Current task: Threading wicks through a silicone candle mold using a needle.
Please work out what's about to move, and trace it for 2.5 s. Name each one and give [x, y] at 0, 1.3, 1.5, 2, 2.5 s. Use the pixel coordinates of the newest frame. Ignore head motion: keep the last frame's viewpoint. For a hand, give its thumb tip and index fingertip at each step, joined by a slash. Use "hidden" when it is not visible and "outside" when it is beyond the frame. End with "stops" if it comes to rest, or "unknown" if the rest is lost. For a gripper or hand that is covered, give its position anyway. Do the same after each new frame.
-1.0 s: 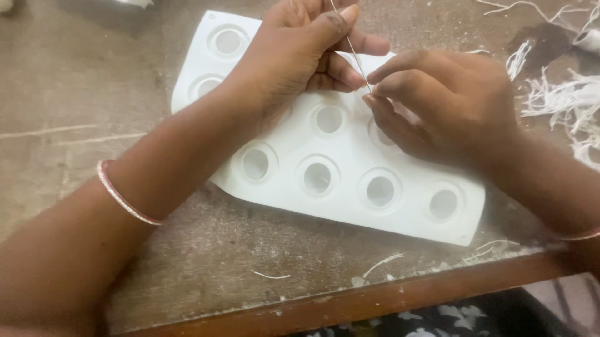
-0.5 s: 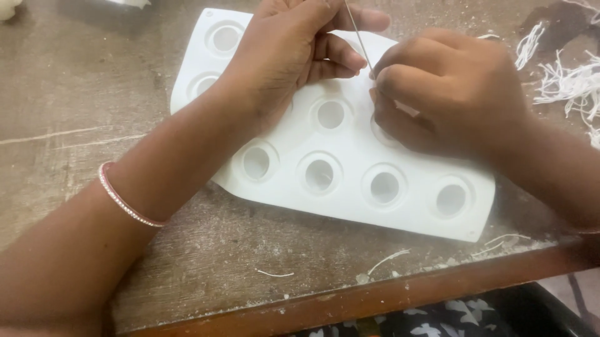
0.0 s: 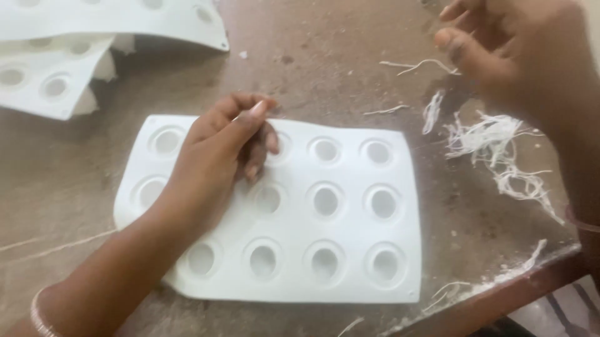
single white wick strand: hidden [409, 96] [415, 94] [434, 81] [429, 67]
left hand: [254, 106]/[270, 109] [262, 107]/[280, 111] [261, 110]/[277, 116] [268, 110]/[286, 120] [275, 106]/[292, 117]
right hand: [442, 35]/[445, 26] [425, 88]/[425, 90] [437, 77]/[433, 78] [444, 65]/[452, 84] [446, 63]/[448, 71]

